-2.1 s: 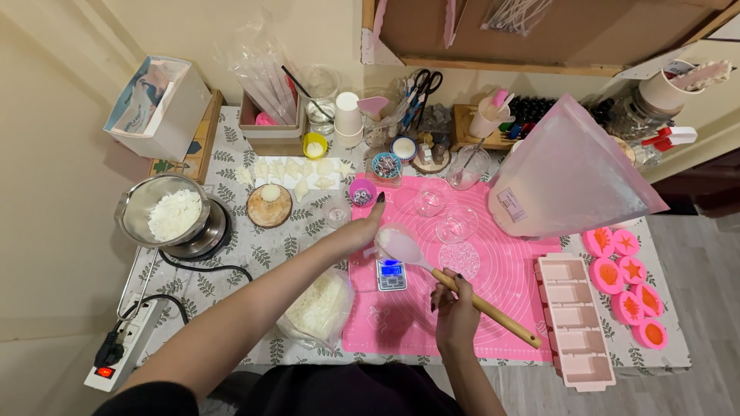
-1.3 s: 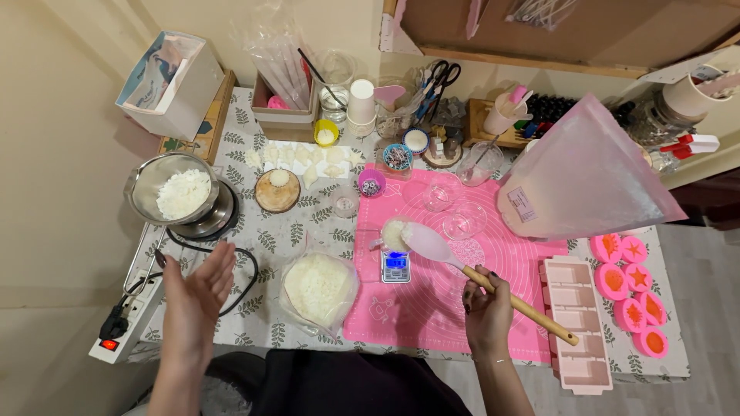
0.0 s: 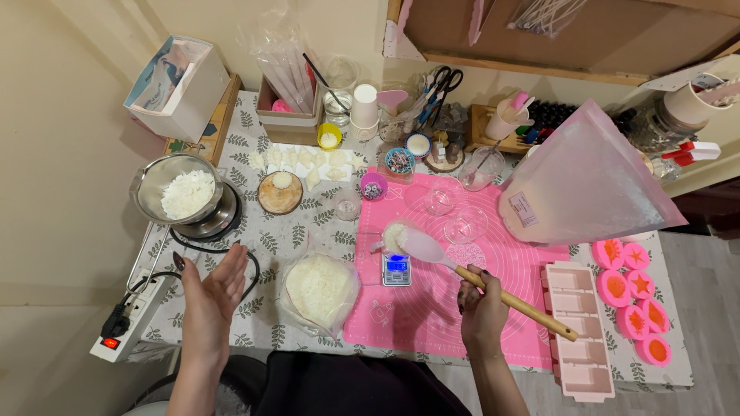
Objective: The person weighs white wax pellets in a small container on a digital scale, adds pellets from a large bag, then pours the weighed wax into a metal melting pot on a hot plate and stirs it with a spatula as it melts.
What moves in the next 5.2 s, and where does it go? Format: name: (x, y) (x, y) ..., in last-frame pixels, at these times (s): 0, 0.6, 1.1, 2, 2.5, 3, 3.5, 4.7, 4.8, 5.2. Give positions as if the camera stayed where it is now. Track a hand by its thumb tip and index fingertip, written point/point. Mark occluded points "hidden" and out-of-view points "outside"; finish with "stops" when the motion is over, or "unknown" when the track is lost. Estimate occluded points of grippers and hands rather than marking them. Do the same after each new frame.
pink silicone spatula with wooden handle: (483, 282) (483, 284) (484, 284) (486, 286) (486, 285) (486, 284) (504, 285) (495, 283) (485, 281) (466, 283)
left hand: (185, 262)/(239, 247) (184, 263)/(236, 247) (182, 265)/(234, 249) (176, 269)/(229, 250) (174, 269)/(229, 251) (174, 270)/(229, 251) (176, 271)/(230, 251) (236, 272)/(273, 250) (245, 263)/(279, 241) (282, 242)/(312, 219)
right hand: (487, 273)/(471, 268) (486, 274)/(471, 269) (487, 274)/(471, 269) (489, 275)/(472, 271) (489, 274)/(473, 269) (490, 274)/(473, 268) (512, 274)/(492, 270) (482, 265)/(466, 264) (472, 267)/(455, 263) (452, 266)/(442, 263)

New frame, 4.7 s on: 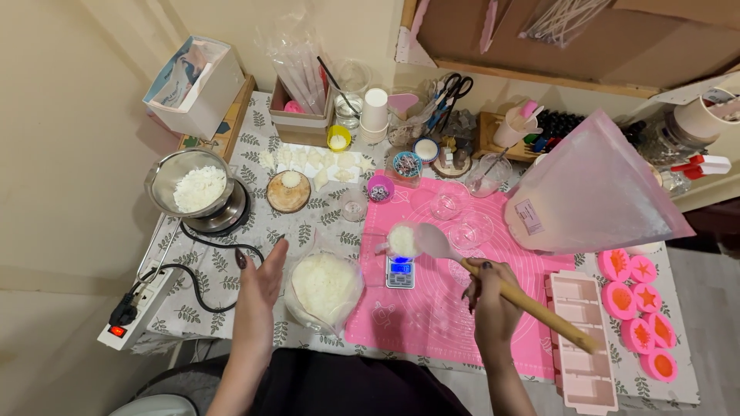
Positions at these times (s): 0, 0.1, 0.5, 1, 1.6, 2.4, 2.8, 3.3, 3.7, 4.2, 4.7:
pink silicone spatula with wooden handle: (499, 285) (490, 283) (471, 284) (467, 277) (474, 280) (504, 288) (509, 281) (500, 284) (491, 283) stops
left hand: (246, 262)/(282, 244) (255, 254)/(289, 235) (293, 233)/(322, 214) (366, 194)/(375, 212) (390, 197)/(396, 219) (194, 213)/(240, 194) (183, 251)/(226, 229) (195, 245)/(238, 225) (195, 248)/(237, 228) (193, 250)/(236, 230) (190, 253)/(233, 232)
right hand: (488, 267)/(471, 266) (477, 269)/(461, 264) (458, 267)/(447, 264) (457, 263)/(442, 262) (472, 269)/(456, 264) (512, 278)/(494, 270) (518, 273)/(500, 265) (505, 275)/(489, 268) (495, 272)/(478, 267) stops

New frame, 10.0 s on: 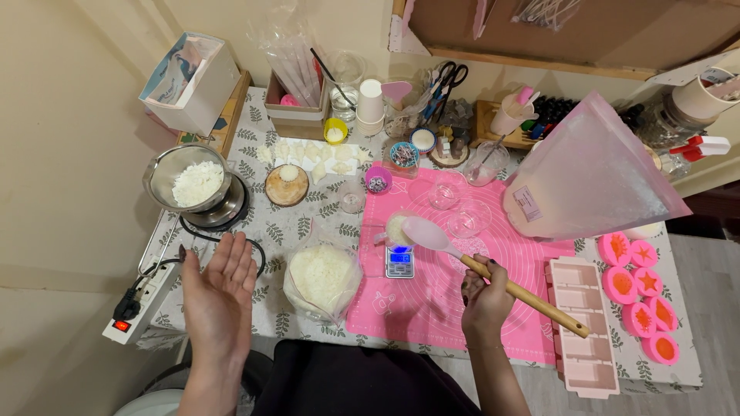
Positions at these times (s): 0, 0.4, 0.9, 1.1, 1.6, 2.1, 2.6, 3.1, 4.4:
pink silicone spatula with wooden handle: (491, 275) (468, 293) (470, 291) (392, 290) (174, 261) (130, 286) (131, 286) (137, 284) (158, 283)
left hand: (186, 256)/(232, 233) (189, 256)/(234, 233) (245, 270)/(266, 277) (357, 314)/(364, 293) (150, 253)/(187, 232) (98, 279)/(137, 255) (107, 280)/(144, 256) (111, 277)/(150, 256) (127, 277)/(166, 254)
right hand: (494, 263)/(477, 258) (452, 281)/(433, 284) (457, 286)/(437, 281) (413, 290)/(399, 277) (408, 239)/(405, 230) (399, 235)/(394, 229) (397, 236)/(395, 231) (399, 236)/(398, 229) (412, 226)/(414, 222)

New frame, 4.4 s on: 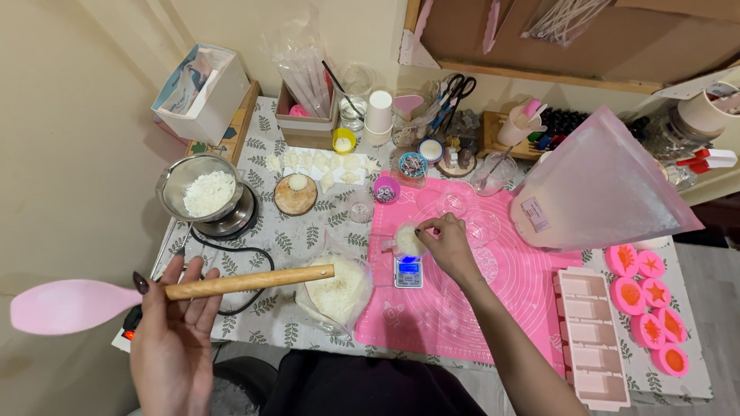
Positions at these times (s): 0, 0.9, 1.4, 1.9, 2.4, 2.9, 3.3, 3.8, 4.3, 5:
pink silicone spatula with wooden handle: (171, 291) (155, 286) (160, 277) (142, 294) (121, 300) (129, 275) (129, 268) (132, 271) (139, 265) (169, 266)
left hand: (143, 286)/(178, 262) (131, 281)/(168, 259) (126, 270)/(163, 250) (108, 287)/(147, 262) (84, 294)/(127, 267) (96, 263)/(138, 245) (97, 255)/(141, 239) (100, 257)/(142, 243) (114, 254)/(153, 239) (135, 250)/(172, 237)
right hand: (419, 233)/(421, 230) (355, 293)/(353, 288) (355, 297)/(350, 289) (431, 288)/(426, 282) (380, 278)/(376, 251) (380, 280)/(375, 261) (381, 274)/(383, 266) (377, 271)/(375, 261) (379, 275)/(377, 270) (392, 276)/(391, 276)

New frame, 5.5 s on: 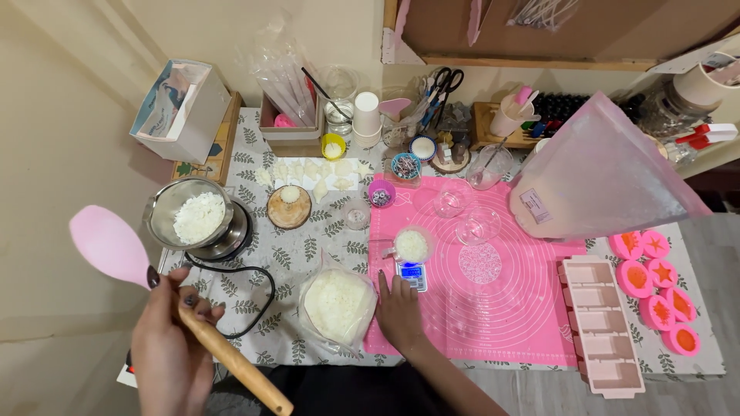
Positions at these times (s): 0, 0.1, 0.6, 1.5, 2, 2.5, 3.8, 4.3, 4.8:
pink silicone spatula with wooden handle: (179, 310) (180, 309) (168, 322) (168, 326) (154, 326) (168, 327) (454, 52) (416, 98) (416, 98)
left hand: (159, 284)/(186, 275) (158, 286)/(186, 276) (144, 292)/(172, 281) (148, 294)/(176, 286) (138, 297)/(162, 289) (150, 294)/(177, 286) (272, 320)/(257, 292) (317, 312)/(282, 276) (312, 255)/(293, 218)
right hand: (380, 303)/(385, 273) (381, 303)/(383, 272) (384, 294)/(387, 278) (402, 268)/(438, 236) (420, 313)/(427, 289) (411, 310)/(412, 282) (435, 72)/(442, 68) (423, 138)/(433, 129) (407, 254)/(422, 222)

